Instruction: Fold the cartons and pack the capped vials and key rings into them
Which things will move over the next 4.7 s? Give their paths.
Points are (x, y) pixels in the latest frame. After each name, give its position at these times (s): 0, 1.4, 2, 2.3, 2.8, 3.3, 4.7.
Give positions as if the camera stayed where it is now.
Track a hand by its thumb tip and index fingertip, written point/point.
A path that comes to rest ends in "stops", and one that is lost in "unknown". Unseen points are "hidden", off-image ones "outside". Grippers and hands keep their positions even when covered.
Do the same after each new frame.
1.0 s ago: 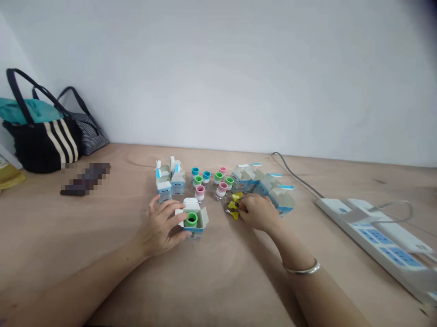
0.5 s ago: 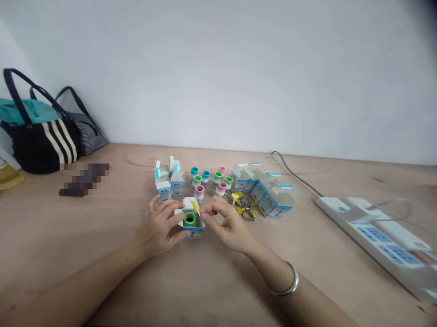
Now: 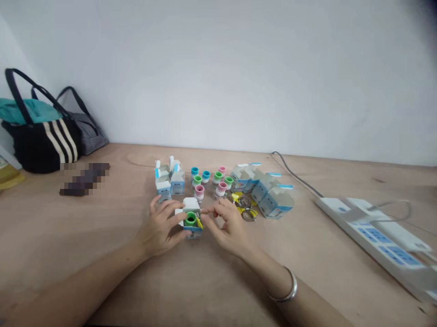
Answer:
blue and white carton: (193, 224) (193, 222) (193, 225) (194, 222) (140, 193) (141, 188) (141, 188)
blue and white carton: (163, 189) (163, 189) (163, 189) (163, 189) (163, 189) (164, 190) (194, 220)
left hand: (187, 228)/(187, 218) (186, 230)/(187, 218) (185, 228)/(184, 212) (188, 231)/(193, 220) (138, 198)/(136, 190) (164, 195)/(162, 181) (185, 230)/(194, 221)
right hand: (203, 213)/(202, 214) (199, 213)/(197, 204) (199, 225)/(197, 218) (197, 234)/(193, 226) (199, 231)/(194, 222) (198, 232)/(194, 223) (209, 214)/(205, 203)

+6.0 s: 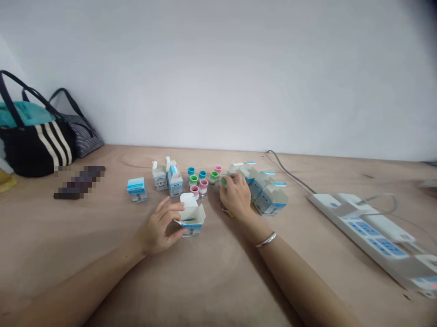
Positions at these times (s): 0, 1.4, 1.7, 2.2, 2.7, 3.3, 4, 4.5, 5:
green-capped vial: (223, 183) (188, 217) (189, 217) (189, 217) (189, 217) hidden hidden hidden hidden
key ring with yellow tab: hidden hidden (226, 202) (220, 187) (197, 215) hidden hidden hidden hidden
right hand: (223, 184)/(222, 177) (191, 219)/(189, 212) (223, 196)/(226, 199) (222, 191)/(225, 198) (199, 209)/(206, 216) (197, 210)/(196, 201) (198, 221)/(197, 218) (197, 222)/(197, 220) (196, 231)/(192, 224)

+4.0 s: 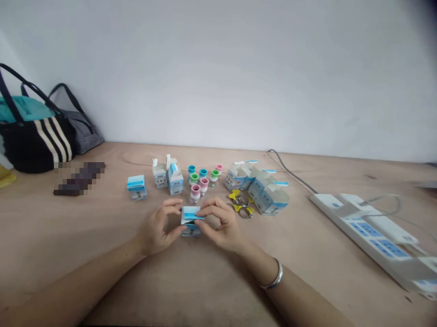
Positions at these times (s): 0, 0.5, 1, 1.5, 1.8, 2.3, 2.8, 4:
blue and white carton: (191, 222) (191, 221) (193, 221) (158, 212) (135, 201) (133, 198) stops
blue and white carton: (175, 183) (175, 183) (175, 183) (175, 183) (175, 183) (176, 181) (174, 209) (194, 217)
left hand: (181, 225)/(181, 214) (182, 224)/(180, 221) (185, 229)/(183, 222) (156, 217)/(159, 201) (133, 201)/(135, 189) (181, 190)/(177, 175) (174, 199)/(171, 188) (186, 224)/(184, 205)
right hand: (198, 219)/(197, 216) (197, 220)/(196, 218) (195, 229)/(192, 222) (194, 233)/(187, 219) (193, 234)/(188, 222) (191, 236)/(188, 232) (194, 225)/(189, 204) (219, 180)/(215, 173)

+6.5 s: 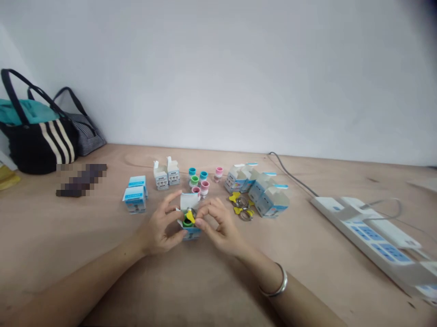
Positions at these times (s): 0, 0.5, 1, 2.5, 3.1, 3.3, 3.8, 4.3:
blue and white carton: (191, 229) (192, 228) (191, 228) (190, 223) (166, 201) (155, 195) stops
blue and white carton: (161, 178) (161, 178) (161, 178) (161, 178) (161, 178) (161, 178) (158, 173) (196, 218)
left hand: (183, 227)/(186, 217) (182, 227)/(185, 219) (182, 228)/(185, 219) (181, 229)/(181, 211) (168, 206)/(172, 194) (160, 199)/(158, 183) (160, 166)/(155, 163) (185, 206)/(187, 196)
right hand: (198, 217)/(200, 221) (201, 214)/(200, 207) (195, 212)/(197, 209) (195, 224)/(194, 223) (197, 223)/(197, 221) (195, 227)/(194, 224) (195, 228)/(193, 225) (200, 223)/(203, 198)

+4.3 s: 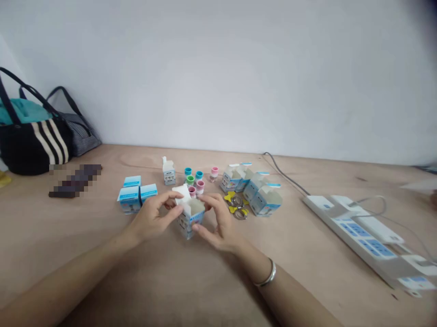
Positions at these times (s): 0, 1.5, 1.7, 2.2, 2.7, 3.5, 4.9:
pink-capped vial: (191, 191) (201, 196) (212, 194) (194, 217) (186, 217) stops
key ring with yellow tab: hidden hidden hidden hidden hidden (225, 198) (192, 209)
left hand: (181, 205)/(183, 196) (181, 228)/(174, 219) (180, 228)/(174, 218) (181, 229)/(176, 219) (182, 228)/(178, 220) (182, 229)/(187, 218) (182, 227)/(186, 219)
right hand: (196, 222)/(198, 197) (204, 199)/(204, 200) (212, 201)/(215, 201) (193, 221)/(193, 206) (206, 202)/(205, 201) (230, 193)/(227, 194) (196, 205)/(194, 208)

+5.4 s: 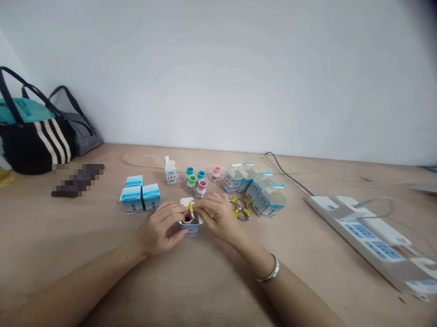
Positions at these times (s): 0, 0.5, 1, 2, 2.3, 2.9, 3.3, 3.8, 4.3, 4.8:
blue and white carton: (151, 196) (151, 196) (151, 196) (151, 196) (151, 196) (151, 196) (151, 196) (151, 196) (153, 196) (154, 187)
blue and white carton: (190, 226) (189, 226) (189, 221) (190, 223) (189, 222) (190, 223) (190, 222) (190, 220) (185, 205) (176, 198)
key ring with yellow tab: (192, 212) (195, 210) (196, 219) hidden hidden hidden hidden hidden hidden hidden
left hand: (184, 227)/(188, 219) (185, 227)/(188, 218) (182, 225)/(177, 209) (183, 228)/(187, 217) (181, 227)/(188, 219) (183, 228)/(186, 213) (183, 228)/(188, 217) (182, 228)/(187, 219) (153, 199)/(158, 186) (154, 188)/(161, 180)
right hand: (197, 207)/(193, 209) (193, 215)/(193, 203) (203, 203)/(202, 199) (194, 222)/(194, 220) (193, 226)/(193, 226) (193, 221)/(189, 212) (194, 222)/(191, 217) (191, 233)/(194, 222) (188, 212)/(185, 198) (184, 205)/(177, 195)

